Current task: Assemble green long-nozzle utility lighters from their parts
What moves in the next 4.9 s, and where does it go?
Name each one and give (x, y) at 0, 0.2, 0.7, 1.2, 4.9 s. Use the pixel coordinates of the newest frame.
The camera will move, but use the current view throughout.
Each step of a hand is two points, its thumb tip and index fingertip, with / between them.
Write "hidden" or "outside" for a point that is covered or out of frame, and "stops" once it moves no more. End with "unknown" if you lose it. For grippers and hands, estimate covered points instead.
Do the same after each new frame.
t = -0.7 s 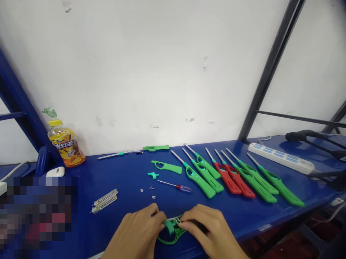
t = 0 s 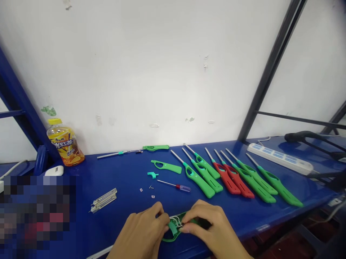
left hand: (158, 221)/(165, 233) (155, 225)/(167, 229) (151, 222)/(166, 228) (159, 225)/(167, 231) unknown
right hand: (178, 227)/(179, 227) (178, 227)/(181, 227) (181, 224)/(180, 225) (183, 223)/(181, 228) (189, 233)/(190, 242)

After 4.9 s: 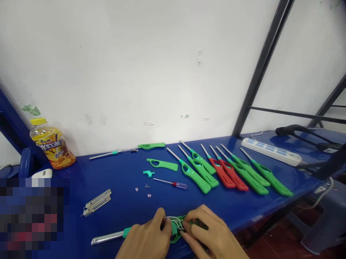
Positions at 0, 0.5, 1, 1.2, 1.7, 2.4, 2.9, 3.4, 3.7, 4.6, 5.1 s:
clear plastic fuel tank: (98, 199) (98, 199) (98, 199) (98, 199) (98, 199) (98, 199) (98, 199) (98, 199) (98, 199) (95, 202) (93, 204)
right hand: (186, 230)/(186, 239) (184, 203)/(181, 209) (159, 167)/(157, 166) (158, 170)/(157, 170) (151, 175)/(150, 177) (155, 173)/(151, 172) (152, 181)/(145, 177) (161, 171)/(156, 166) (159, 170)/(156, 166) (154, 173)/(148, 173) (95, 211)/(93, 205)

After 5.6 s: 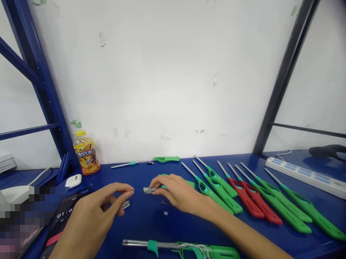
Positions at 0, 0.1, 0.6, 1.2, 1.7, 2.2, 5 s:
clear plastic fuel tank: (154, 190) (157, 187) (158, 193) (157, 195) (156, 199) (157, 204) (207, 224)
small white valve lever: hidden hidden (147, 189) (146, 188) (147, 192) (148, 198) (198, 226)
left hand: (133, 191)/(131, 194) (139, 191)/(136, 194) (144, 190)/(143, 188) (140, 189)/(139, 184) (136, 193)/(139, 205) (134, 200)/(136, 213) unknown
right hand: (152, 192)/(148, 187) (155, 191)/(150, 183) (152, 198)/(148, 192) (151, 202)/(145, 198) (147, 210)/(144, 203) (152, 214)/(148, 218) (208, 229)/(202, 223)

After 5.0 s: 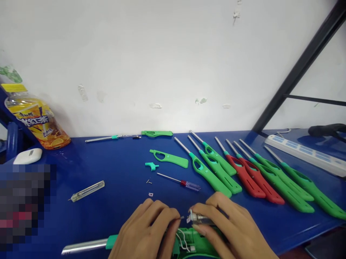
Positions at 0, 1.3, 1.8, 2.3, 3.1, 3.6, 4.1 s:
clear plastic fuel tank: (202, 219) (203, 220) (200, 223) (199, 224) (198, 226) stops
right hand: (202, 223)/(193, 211) (200, 223)/(192, 210) (200, 227)/(191, 214) (201, 229)/(191, 214) (202, 233)/(190, 219) stops

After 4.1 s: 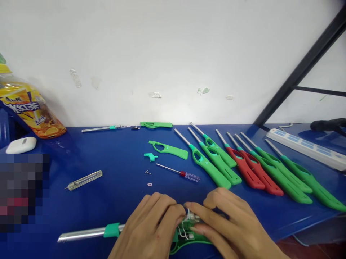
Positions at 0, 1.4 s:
left hand: (181, 231)/(183, 221) (169, 209)/(181, 216)

